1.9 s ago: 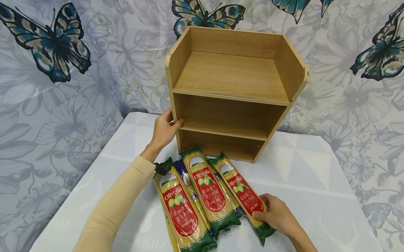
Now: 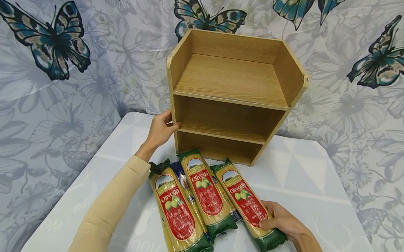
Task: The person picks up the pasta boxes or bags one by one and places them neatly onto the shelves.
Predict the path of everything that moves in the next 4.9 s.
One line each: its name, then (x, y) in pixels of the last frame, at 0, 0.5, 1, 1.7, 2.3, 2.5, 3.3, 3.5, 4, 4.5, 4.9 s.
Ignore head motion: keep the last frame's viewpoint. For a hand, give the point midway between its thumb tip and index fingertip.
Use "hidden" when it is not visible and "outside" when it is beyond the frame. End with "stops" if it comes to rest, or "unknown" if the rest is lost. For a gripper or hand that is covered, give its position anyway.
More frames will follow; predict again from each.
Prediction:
green and red Olivoila spaghetti bag: (247, 200) (250, 204) (262, 210) (279, 197) (288, 161) (290, 147) (282, 117) (279, 113) (275, 103) stops
right hand: (254, 216) (258, 218) (272, 222) (294, 217) (302, 184) (302, 172) (289, 133) (287, 128) (280, 116) (287, 118) (287, 126)

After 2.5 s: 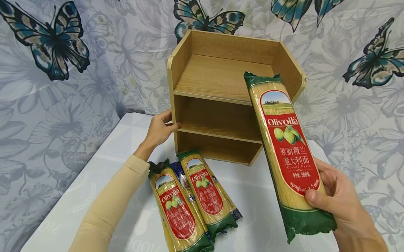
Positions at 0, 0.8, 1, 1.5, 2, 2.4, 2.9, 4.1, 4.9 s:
green and red Olivoila spaghetti bag: (289, 146) (281, 116) (278, 113) (274, 103) (274, 103) (274, 102) (271, 94) (267, 85) (267, 85)
right hand: (301, 170) (289, 132) (286, 127) (279, 115) (286, 117) (286, 125) (283, 116) (280, 112) (260, 146)

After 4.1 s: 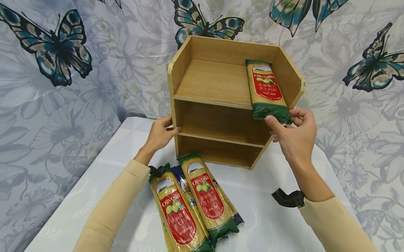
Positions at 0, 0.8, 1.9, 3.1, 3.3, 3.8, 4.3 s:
right hand: (279, 116) (260, 149) (221, 187) (212, 208) (211, 212) stops

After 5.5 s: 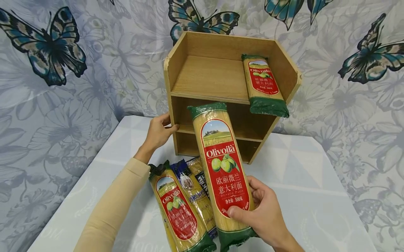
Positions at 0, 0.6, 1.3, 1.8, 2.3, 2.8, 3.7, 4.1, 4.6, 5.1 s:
green and red Olivoila spaghetti bag: (225, 173) (232, 137) (234, 110) (233, 107) (233, 107) (230, 92) (231, 79) stops
right hand: (230, 192) (231, 153) (233, 122) (238, 121) (239, 128) (237, 112) (240, 100) (241, 103) (236, 131) (223, 156)

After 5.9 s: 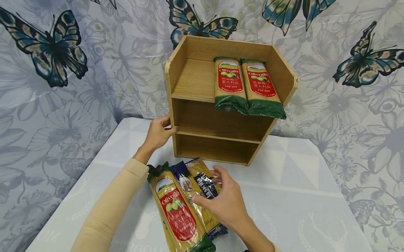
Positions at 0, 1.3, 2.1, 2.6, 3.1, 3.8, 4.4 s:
green and red Olivoila spaghetti bag: (178, 214) (177, 212) (183, 211) (192, 210) (204, 205) (214, 172) (203, 147)
right hand: (201, 182) (183, 224) (188, 225) (196, 222) (209, 219) (219, 189) (211, 161)

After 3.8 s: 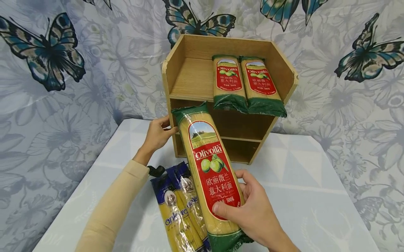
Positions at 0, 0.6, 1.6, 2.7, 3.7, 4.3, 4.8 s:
green and red Olivoila spaghetti bag: (214, 174) (202, 149) (193, 111) (189, 105) (191, 82) (192, 79) (194, 79)
right hand: (219, 190) (210, 162) (199, 118) (198, 125) (195, 96) (196, 94) (206, 110)

